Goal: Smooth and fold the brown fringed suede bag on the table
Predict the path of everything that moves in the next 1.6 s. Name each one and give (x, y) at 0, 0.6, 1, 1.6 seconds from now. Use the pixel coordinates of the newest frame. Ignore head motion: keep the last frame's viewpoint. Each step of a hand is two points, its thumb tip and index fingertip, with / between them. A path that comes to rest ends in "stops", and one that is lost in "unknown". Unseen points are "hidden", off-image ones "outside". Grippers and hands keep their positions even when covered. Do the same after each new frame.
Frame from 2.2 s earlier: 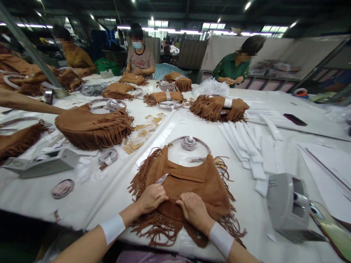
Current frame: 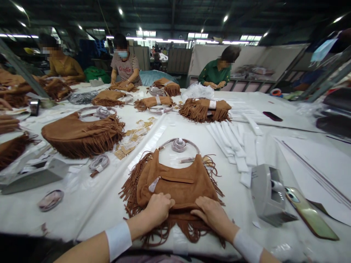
left hand: (166, 206)/(169, 207) (162, 195)/(158, 198) (163, 191)/(157, 193) (159, 188)/(154, 191)
right hand: (193, 210)/(198, 210) (192, 200)/(197, 204) (191, 195)/(196, 200) (190, 189)/(196, 197)

